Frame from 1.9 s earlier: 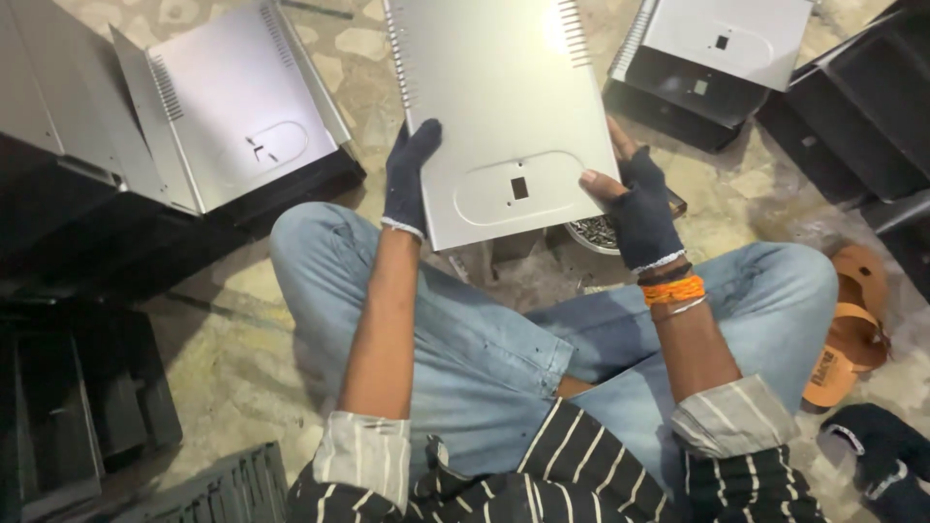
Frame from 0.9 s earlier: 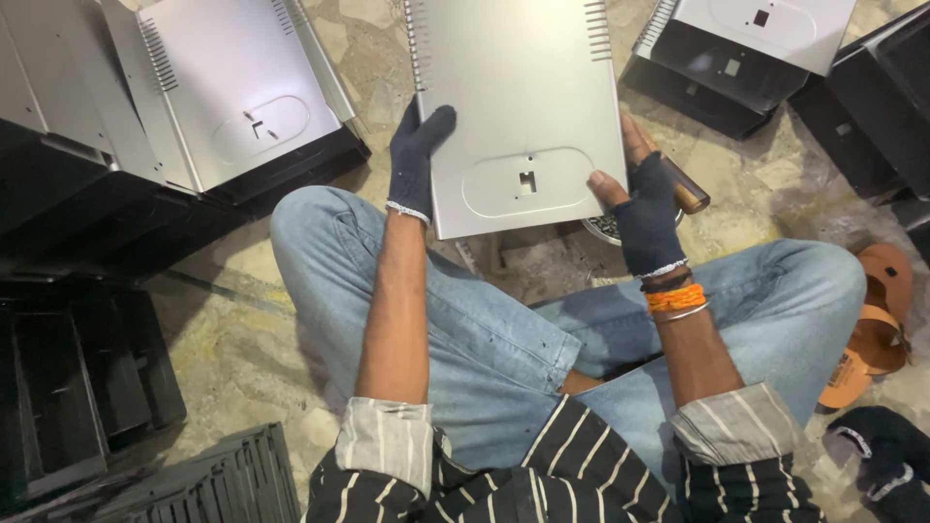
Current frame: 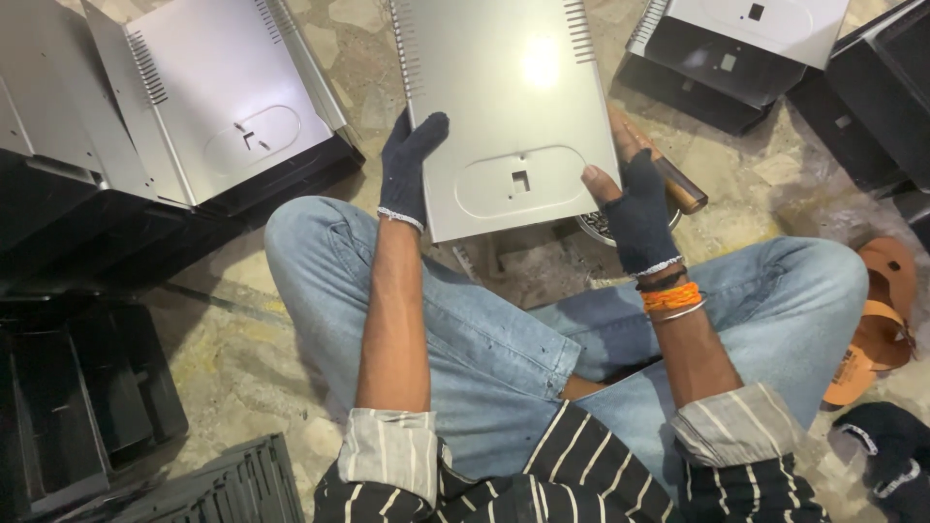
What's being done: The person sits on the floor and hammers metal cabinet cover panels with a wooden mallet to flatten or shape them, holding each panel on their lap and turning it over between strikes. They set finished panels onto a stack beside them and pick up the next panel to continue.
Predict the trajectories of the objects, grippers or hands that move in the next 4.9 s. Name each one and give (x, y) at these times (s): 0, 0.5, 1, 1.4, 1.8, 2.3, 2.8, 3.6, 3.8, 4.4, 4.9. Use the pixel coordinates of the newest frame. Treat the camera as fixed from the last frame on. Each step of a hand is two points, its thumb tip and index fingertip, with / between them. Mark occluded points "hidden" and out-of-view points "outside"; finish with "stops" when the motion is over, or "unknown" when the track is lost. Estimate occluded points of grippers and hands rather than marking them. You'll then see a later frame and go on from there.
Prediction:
silver vented cover panel: (506, 102) (505, 102) (504, 100) (501, 110) (495, 103) (490, 101) (492, 97) (481, 102) (495, 116) (500, 102) (419, 64)
wooden-handled hammer: (673, 177) (673, 177) (623, 124) (700, 115) (641, 185) (552, 274) (566, 276) (593, 250) (640, 182) (623, 126) (642, 141)
right hand: (584, 172)/(605, 115) (593, 164)/(606, 122) (620, 134)/(639, 126) (667, 177)/(685, 186) (623, 240)/(634, 218) (562, 305)/(592, 293) (575, 306)/(598, 283) (576, 272)/(605, 283) (617, 191)/(631, 200) (620, 134)/(637, 134) (623, 70)/(591, 78)

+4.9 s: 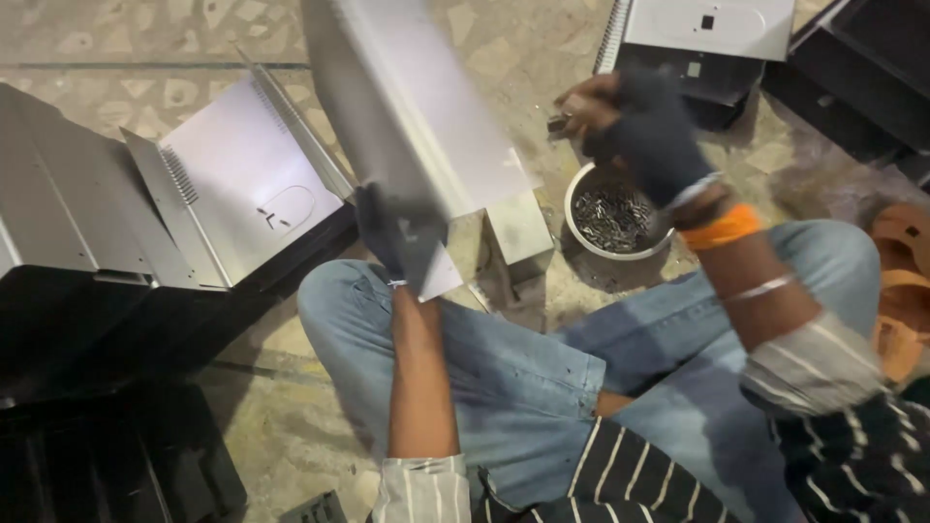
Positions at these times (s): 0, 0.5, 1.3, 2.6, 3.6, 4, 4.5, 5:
silver vented cover panel: (407, 123) (317, 163) (458, 143) (484, 148) (489, 148) (494, 144) (481, 137) (432, 130)
wooden-handled hammer: (570, 125) (570, 125) (570, 125) (570, 125) (570, 125) (603, 156) (557, 165) (557, 165)
left hand: (421, 176)/(427, 156) (406, 191)/(425, 174) (384, 190)/(405, 173) (434, 173)/(425, 151) (437, 175)/(427, 151) (436, 176)/(431, 157) (428, 178)/(422, 152) (386, 181)/(394, 162)
right hand: (584, 101)/(558, 112) (521, 187)/(526, 178) (625, 107)/(576, 104) (580, 176)/(578, 168) (595, 157)/(606, 147) (615, 173)/(631, 157) (592, 128)/(576, 137) (510, 199)/(510, 184)

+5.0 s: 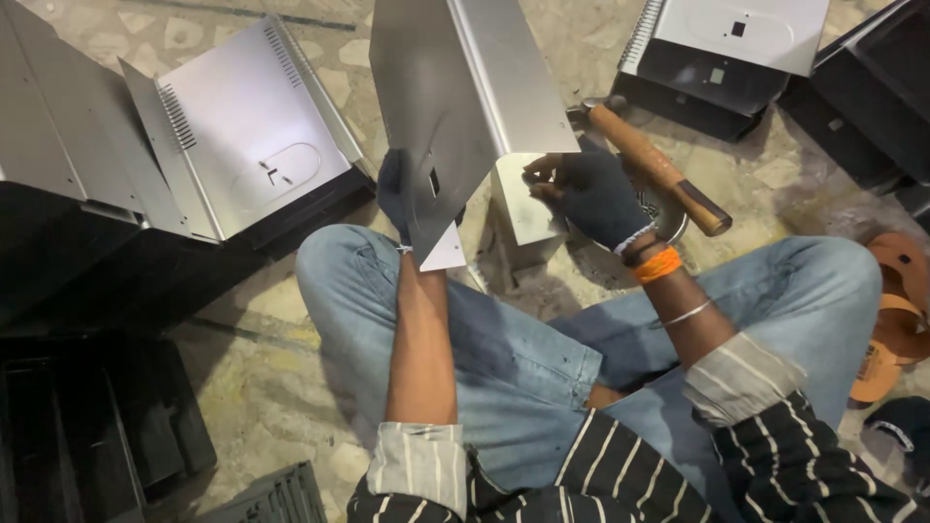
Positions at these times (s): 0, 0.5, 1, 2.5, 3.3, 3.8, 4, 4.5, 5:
silver vented cover panel: (458, 109) (481, 122) (498, 131) (511, 130) (506, 133) (505, 132) (501, 138) (499, 138) (496, 149)
wooden-handled hammer: (650, 160) (650, 160) (650, 160) (634, 153) (596, 233) (584, 250) (672, 180) (634, 201) (613, 257)
left hand: (405, 156)/(413, 138) (407, 161)/(419, 148) (431, 156)/(436, 126) (445, 153)/(443, 125) (445, 152)/(442, 128) (444, 153)/(443, 132) (444, 158)/(441, 135) stops
right hand: (534, 188)/(535, 173) (554, 174)/(556, 173) (602, 162)/(590, 140) (631, 167)/(654, 158) (600, 262)/(623, 232) (585, 266)/(609, 234) (641, 203)/(673, 168) (629, 226)/(658, 201) (597, 265)/(634, 245)

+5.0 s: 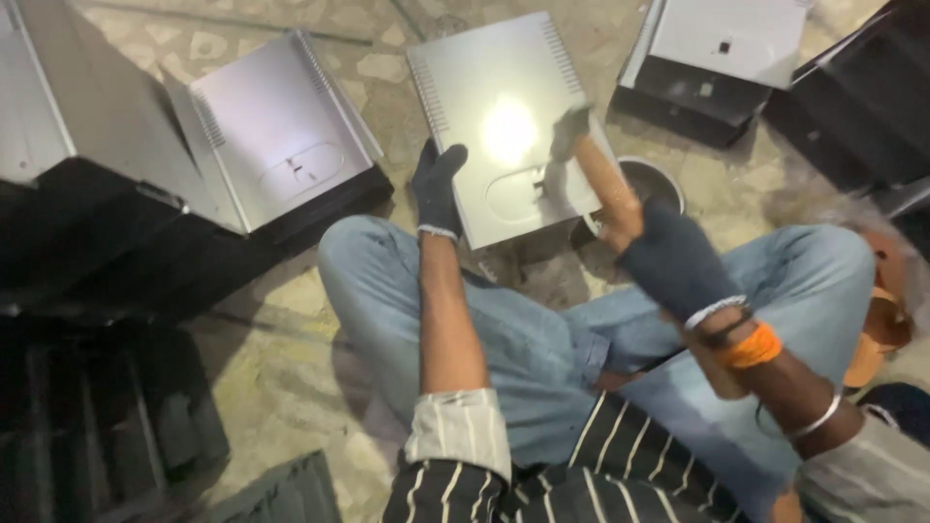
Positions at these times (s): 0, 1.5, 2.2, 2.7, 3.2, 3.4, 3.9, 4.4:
silver vented cover panel: (506, 128) (363, 18) (253, 100) (282, 110) stops
wooden-handled hammer: (619, 206) hidden (642, 145) stops
left hand: (461, 143)/(455, 126) (314, 65)/(301, 48) (298, 133)/(262, 113) (432, 115)/(412, 87) (514, 185)/(511, 162) stops
right hand: (603, 228)/(638, 210) (465, 51)/(458, 36) (352, 115)/(363, 123) (479, 100)/(476, 95) (587, 182)/(589, 188) (618, 209)/(625, 198) (618, 204)/(619, 202) (618, 191)/(621, 185)

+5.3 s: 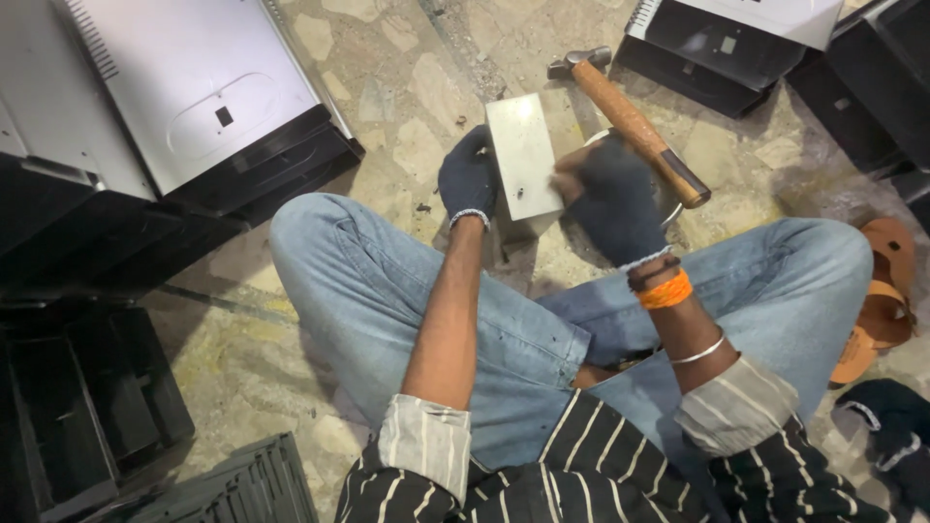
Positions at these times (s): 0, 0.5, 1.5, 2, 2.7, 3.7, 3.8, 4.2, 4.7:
silver vented cover panel: (756, 13) (756, 13) (756, 13) (756, 13) outside outside outside (532, 76) (530, 98)
left hand: (485, 154)/(486, 132) (478, 140)/(479, 120) (476, 136)/(478, 116) (473, 117)/(472, 99) (467, 85)/(471, 76) (500, 10)/outside (458, 33)/(484, 11) (439, 116)/(445, 90) (456, 134)/(450, 98)
right hand: (554, 184)/(562, 173) (598, 192)/(605, 188) (536, 158)/(540, 146) (543, 152)/(544, 123) (710, 37)/outside (648, 72)/(626, 36) (618, 114)/(599, 53) (627, 170)/(650, 105) (609, 181)/(636, 126)

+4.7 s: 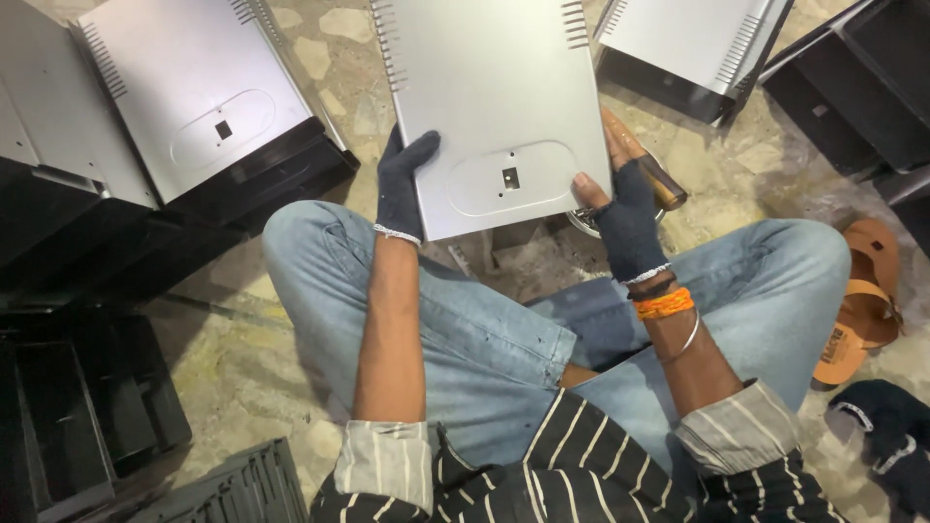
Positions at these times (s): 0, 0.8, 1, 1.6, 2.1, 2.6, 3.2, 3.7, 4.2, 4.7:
wooden-handled hammer: (639, 157) (639, 157) (639, 157) (639, 157) (639, 157) (639, 157) (639, 157) (608, 124) (635, 78) (644, 161)
left hand: (432, 139)/(427, 106) (436, 143)/(435, 120) (436, 144)/(437, 127) (432, 142)/(433, 124) (432, 142)/(435, 125) (432, 152)/(434, 135) (433, 151)/(437, 137) (439, 149)/(439, 135) stops
right hand: (578, 180)/(602, 128) (576, 182)/(598, 132) (577, 179)/(595, 132) (574, 172)/(591, 120) (575, 177)/(594, 129) (577, 176)/(595, 130) (579, 177)/(600, 136) (621, 124)/(627, 115) (635, 106)/(643, 117) (617, 187)/(645, 177)

